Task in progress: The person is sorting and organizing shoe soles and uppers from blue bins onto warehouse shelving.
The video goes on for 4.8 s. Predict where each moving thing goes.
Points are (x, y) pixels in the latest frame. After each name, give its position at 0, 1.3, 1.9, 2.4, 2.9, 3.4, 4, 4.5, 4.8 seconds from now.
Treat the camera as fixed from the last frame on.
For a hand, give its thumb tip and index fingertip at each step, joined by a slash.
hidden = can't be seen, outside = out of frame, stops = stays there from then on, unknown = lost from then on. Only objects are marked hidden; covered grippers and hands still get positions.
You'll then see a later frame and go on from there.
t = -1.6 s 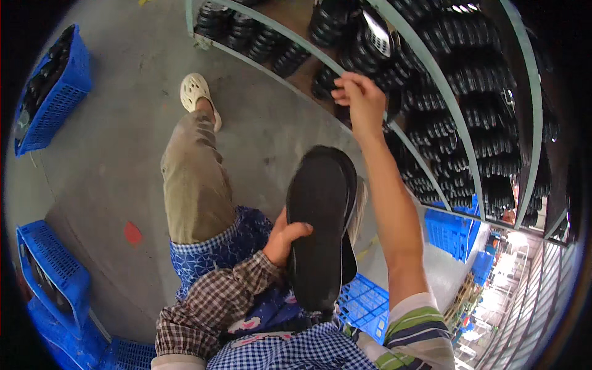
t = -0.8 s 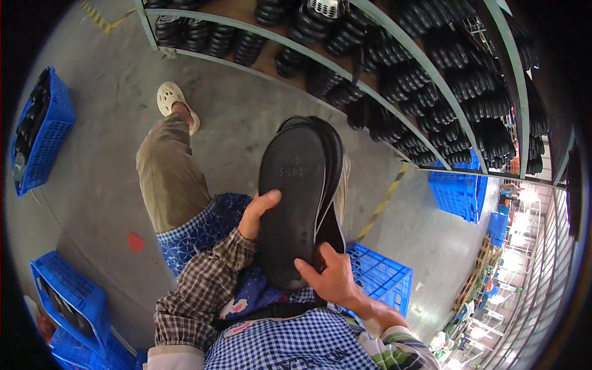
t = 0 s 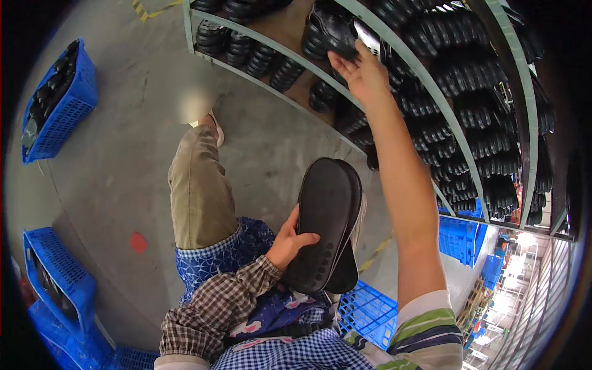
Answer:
black shoe sole: (320, 225) (318, 227) (318, 223) (307, 216) (322, 212) (405, 226) (543, 221) (538, 186) (538, 186)
left hand: (317, 237)/(310, 201) (309, 243)/(311, 205) (307, 234)/(313, 206) (285, 209)/(305, 200) (301, 220)/(297, 187) (300, 219)/(302, 184) (308, 225)/(311, 200) (306, 224)/(306, 203) (303, 227)/(301, 201)
right hand: (354, 45)/(345, 48) (304, 288)/(334, 263) (289, 291)/(334, 253) (282, 278)/(300, 249) (333, 259)/(333, 239) (392, 267)/(381, 254) (533, 232)/(532, 231) (535, 189)/(538, 192) (526, 195)/(532, 194)

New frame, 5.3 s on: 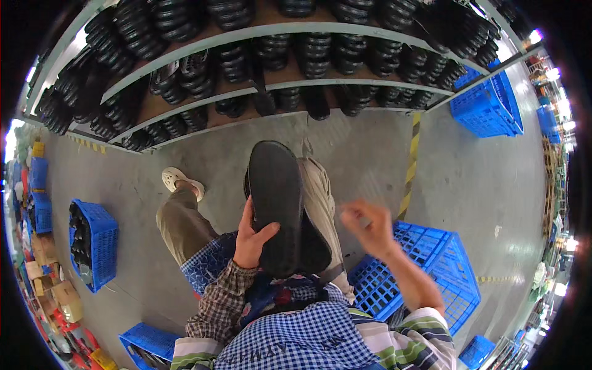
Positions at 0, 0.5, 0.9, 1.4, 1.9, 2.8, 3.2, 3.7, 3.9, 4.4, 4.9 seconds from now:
black shoe sole: (277, 207) (285, 217) (295, 219) (288, 207) (308, 187) hidden hidden hidden hidden hidden hidden
black shoe sole: hidden hidden hidden hidden (270, 216) (265, 212) (274, 202) (272, 204) (273, 204) (274, 203) (397, 144)
black shoe sole: hidden hidden hidden hidden hidden hidden hidden (241, 188) (240, 188) (243, 182) (258, 199)
left hand: (277, 226)/(262, 192) (282, 244)/(258, 207) (270, 226)/(263, 199) (266, 224)/(249, 189) (270, 218)/(263, 200) (262, 220)/(259, 201) (259, 224)/(258, 197) (258, 234)/(262, 210) (258, 234)/(262, 208) (258, 233)/(261, 209) (247, 219)/(261, 203)
right hand: (346, 216)/(348, 207) (296, 256)/(311, 249) (301, 243)/(305, 240) (300, 252)/(312, 221) (343, 222)/(341, 205) (305, 149)/(303, 148) (296, 243)/(302, 231) (294, 243)/(298, 231) (294, 243)/(297, 233) (295, 241)/(298, 232) (404, 189)/(397, 189)

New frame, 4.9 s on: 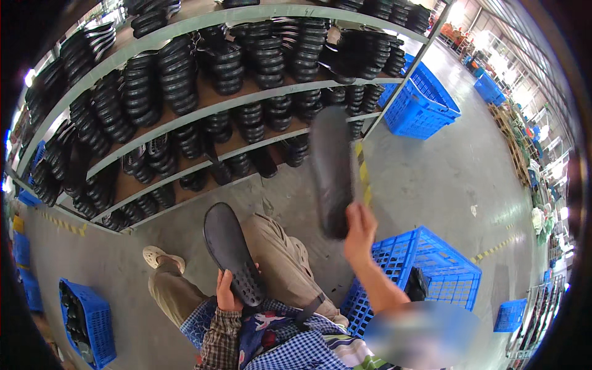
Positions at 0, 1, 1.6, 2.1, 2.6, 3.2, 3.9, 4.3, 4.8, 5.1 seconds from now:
black shoe sole: (232, 253) (227, 251) (221, 250) (364, 88) (363, 50) (344, 63) (344, 63) hidden hidden hidden
left hand: (227, 270)/(236, 256) (213, 270)/(234, 256) (209, 269)/(232, 252) (213, 256)/(213, 245) (233, 247)/(233, 240) (209, 255)/(209, 248) (82, 174)/(79, 174) (60, 194)/(69, 193) (182, 244)/(184, 240) (229, 258)/(229, 253)
right hand: (350, 205)/(345, 209) (305, 230)/(301, 234) (258, 289)/(252, 280) (392, 126)/(383, 120) (384, 66)/(385, 52) (412, 230)/(412, 235) (367, 257)/(367, 255) (402, 270)/(402, 262) (379, 337)/(381, 341) (342, 352)/(347, 351)

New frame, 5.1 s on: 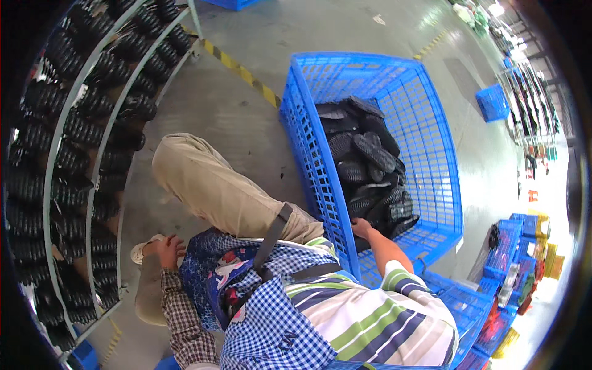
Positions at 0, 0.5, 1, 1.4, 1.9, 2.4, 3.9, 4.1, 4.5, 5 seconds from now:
black treaded shoe sole: hidden hidden hidden hidden hidden hidden (342, 213) (347, 213) (390, 122) (248, 113)
black treaded shoe sole: hidden hidden hidden hidden hidden hidden hidden hidden (373, 140) (202, 139)
left hand: (174, 238)/(174, 233) (179, 248)/(175, 246) (188, 264)/(188, 256) (186, 263)/(185, 257) (188, 264)/(187, 259) (189, 262)/(189, 256) (191, 260)/(189, 252) (194, 259)/(190, 250) (158, 229)/(154, 222) (173, 211)/(182, 161)
right hand: (345, 226)/(351, 221) (346, 170)/(349, 160) (318, 177)/(307, 156) (335, 176)/(326, 150) (342, 182)/(331, 159) (358, 197)/(344, 180) (359, 213)/(344, 203) (361, 214)/(346, 202) (385, 134)/(383, 121) (268, 141)/(238, 105)

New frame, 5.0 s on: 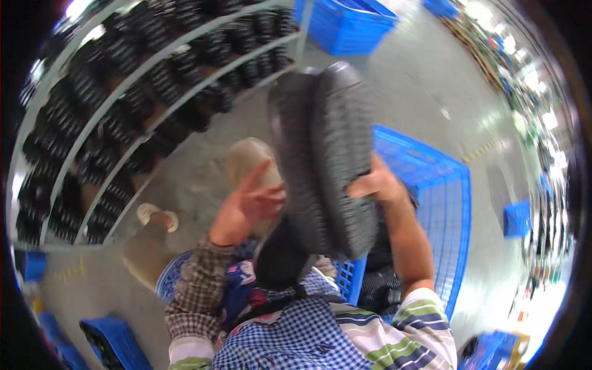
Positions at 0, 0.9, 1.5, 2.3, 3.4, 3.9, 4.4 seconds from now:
black treaded shoe sole: (345, 159) (206, 191) (243, 189) (236, 207) (251, 125) (224, 88) hidden
black treaded shoe sole: (296, 157) (184, 202) (187, 205) (189, 213) (187, 225) (184, 225) (185, 220)
stack of black shoe soles: (281, 254) (227, 266) (236, 252) (233, 271) (236, 245) stops
left hand: (242, 203)/(264, 165) (206, 222)/(203, 204) (202, 235)/(193, 211) (195, 233)/(194, 216) (190, 244)/(190, 228) (190, 245)/(189, 230) (193, 240)/(190, 224)
right hand: (353, 190)/(337, 147) (211, 249)/(205, 194) (283, 216)/(256, 195) (263, 230)/(257, 189) (277, 140)/(279, 132) (243, 82)/(244, 84) (256, 177)/(259, 180)

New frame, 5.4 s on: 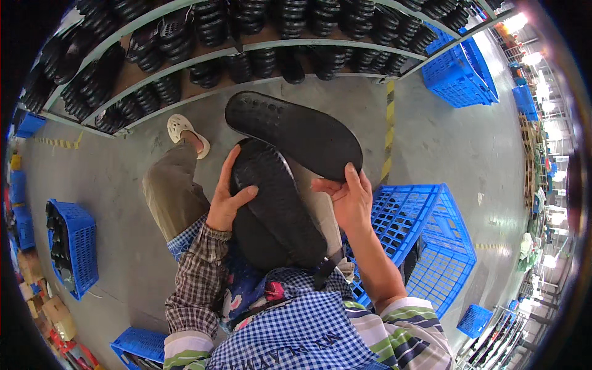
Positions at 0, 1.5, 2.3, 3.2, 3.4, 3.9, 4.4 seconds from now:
black treaded shoe sole: (296, 134) (301, 202) (292, 191) (284, 191) (285, 188) (380, 98) outside
stack of black shoe soles: (275, 208) (258, 209) (258, 217) (250, 216) (253, 216) (273, 201) (274, 204)
right hand: (354, 165)/(337, 158) (302, 163)/(308, 139) (330, 237)/(333, 232) (322, 233)/(324, 204) (319, 234)/(319, 209) (403, 165)/(400, 141) outside

